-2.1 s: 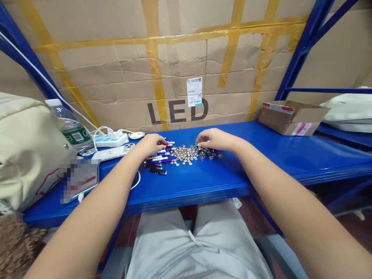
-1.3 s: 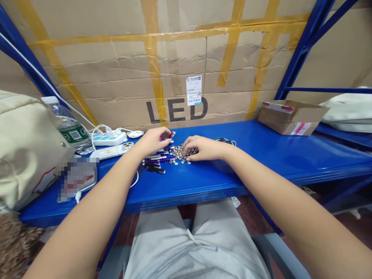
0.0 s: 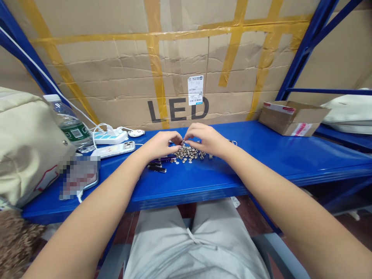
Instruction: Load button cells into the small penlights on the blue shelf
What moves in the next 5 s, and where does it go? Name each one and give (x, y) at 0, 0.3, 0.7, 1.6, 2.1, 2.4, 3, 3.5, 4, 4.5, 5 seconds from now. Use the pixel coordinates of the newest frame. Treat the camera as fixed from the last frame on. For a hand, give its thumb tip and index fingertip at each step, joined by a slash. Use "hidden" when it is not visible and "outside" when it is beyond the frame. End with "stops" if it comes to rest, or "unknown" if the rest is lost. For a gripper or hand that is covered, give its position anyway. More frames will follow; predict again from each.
left hand: (180, 147)/(182, 145) (179, 145)/(181, 143) (176, 141)/(178, 139) (178, 144)/(179, 141) stops
right hand: (188, 140)/(185, 143) (187, 143)/(184, 144) (189, 148)/(188, 149) (189, 154)/(185, 155) (188, 143)/(187, 143) (186, 141)/(185, 140) (192, 146)/(189, 145) (193, 155)/(191, 155) (188, 141)/(188, 142) (187, 139)/(185, 140) (192, 152)/(187, 153)

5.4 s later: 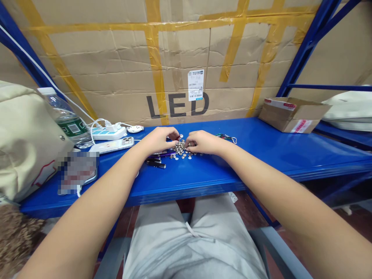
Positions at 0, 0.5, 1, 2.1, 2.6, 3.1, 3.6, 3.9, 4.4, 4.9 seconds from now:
red penlight: (178, 137) (178, 137) (179, 138) (178, 139) (180, 139) (180, 138) (180, 138) (183, 137) (184, 135) (187, 131)
silver penlight end cap: hidden hidden hidden hidden hidden hidden (201, 152) (192, 136) (189, 132) (192, 131)
left hand: (178, 142)/(179, 139) (178, 142)/(179, 139) (178, 144)/(181, 140) (177, 144)/(180, 140) (180, 144)/(183, 141) (179, 142)/(181, 140) (179, 143)/(181, 140) (181, 144)/(184, 140) (185, 139)/(187, 138) (184, 132)/(183, 133)
right hand: (190, 148)/(186, 149) (188, 147)/(187, 148) (189, 137)/(187, 138) (192, 154)/(190, 155) (187, 138)/(186, 138) (202, 148)/(207, 148) (203, 153)/(206, 153) (192, 135)/(195, 137) (190, 132)/(190, 133) (190, 130)/(193, 135)

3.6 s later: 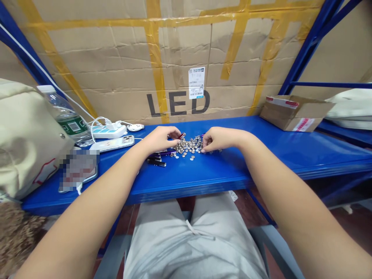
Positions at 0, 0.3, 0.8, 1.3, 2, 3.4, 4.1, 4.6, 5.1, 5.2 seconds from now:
red penlight: (181, 136) (183, 136) (184, 133) (188, 130) (183, 135) (186, 130) stops
silver penlight end cap: (202, 150) (193, 134) (190, 130) (193, 129) (189, 135) (191, 128) hidden hidden (191, 130) (190, 130)
left hand: (179, 141)/(182, 138) (181, 142)/(184, 138) (186, 137)/(187, 136) (184, 131)/(184, 132) (184, 136)/(186, 134) (189, 133)/(189, 131) stops
right hand: (203, 152)/(206, 152) (193, 133)/(195, 135) (190, 130)/(190, 131) (190, 129)/(193, 133) (188, 134)/(194, 139) (190, 124)/(197, 137) (187, 125)/(199, 143) (193, 125)/(195, 131) (192, 130)/(194, 134) (192, 129)/(194, 134)

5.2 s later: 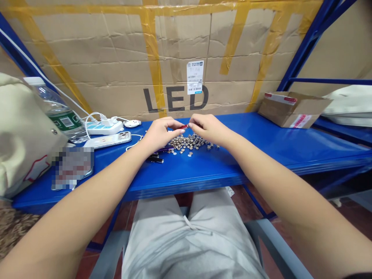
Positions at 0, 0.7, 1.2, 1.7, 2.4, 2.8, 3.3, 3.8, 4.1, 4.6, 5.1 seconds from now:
red penlight: (183, 127) (184, 129) (181, 129) (181, 129) (182, 135) stops
silver button cell: hidden hidden hidden hidden hidden hidden (199, 147) (188, 136) (187, 134) hidden hidden
silver penlight end cap: (188, 126) (200, 147) (209, 165) hidden hidden hidden hidden hidden hidden hidden hidden
left hand: (186, 131)/(185, 128) (186, 131)/(187, 128) (184, 132)/(184, 130) (184, 132)/(184, 130) (186, 139)/(188, 135) (185, 140)/(187, 136) (185, 142)/(187, 137) (186, 141)/(188, 137) (185, 140)/(186, 136) stops
right hand: (190, 125)/(193, 129) (191, 122)/(196, 128) (196, 133)/(198, 134) (201, 152)/(207, 157) (219, 158)/(218, 159) (207, 151)/(204, 152) (200, 147)/(200, 148) (191, 136)/(189, 137) (194, 136)/(190, 137) (192, 154)/(186, 156) (190, 155)/(188, 158)

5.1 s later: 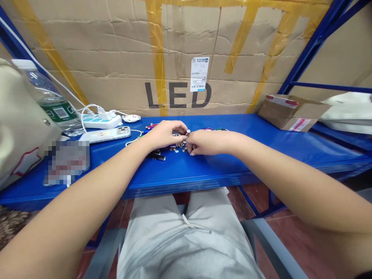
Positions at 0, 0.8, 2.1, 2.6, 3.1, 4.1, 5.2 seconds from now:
red penlight: (186, 132) (186, 131) (176, 118) (176, 120) (177, 121) (177, 122) (179, 124)
silver penlight end cap: hidden hidden hidden hidden (198, 129) (196, 129) (184, 121)
left hand: (185, 139)/(188, 134) (186, 138)/(187, 133) (179, 124)/(180, 121) (179, 127)/(179, 123) (181, 127)/(179, 124) (181, 129)/(180, 125) (183, 132)/(182, 127)
right hand: (193, 153)/(190, 156) (198, 150)/(195, 150) (192, 121)/(198, 121) (195, 127)/(198, 127) (199, 129)/(200, 128) (198, 130)/(196, 130) (183, 124)/(183, 124)

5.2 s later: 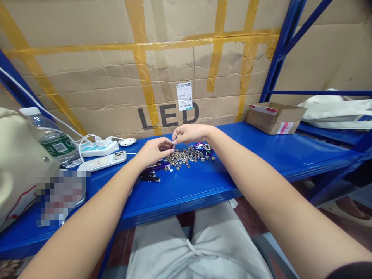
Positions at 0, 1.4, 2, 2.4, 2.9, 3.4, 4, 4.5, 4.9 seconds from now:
red penlight: (171, 144) (169, 143) (169, 141) (169, 141) (166, 137) (163, 139) (163, 137) (165, 138) (166, 138)
silver penlight end cap: (175, 141) (179, 137) (173, 138) (173, 138) (172, 133) (168, 136) (168, 134) (168, 136) (169, 136)
left hand: (175, 151)/(174, 147) (173, 148)/(172, 145) (171, 146)/(171, 143) (170, 145)/(172, 142) (167, 140)/(170, 136) (167, 142)/(168, 139) (165, 140)/(168, 135) (169, 143)/(168, 138) (170, 144)/(169, 137)
right hand: (174, 144)/(174, 144) (181, 139)/(178, 137) (175, 139)/(173, 139) (177, 138)/(170, 133) (172, 135)/(170, 133) (173, 136)/(167, 136) (169, 132)/(169, 135) (190, 132)/(188, 129) (204, 147)/(200, 146)

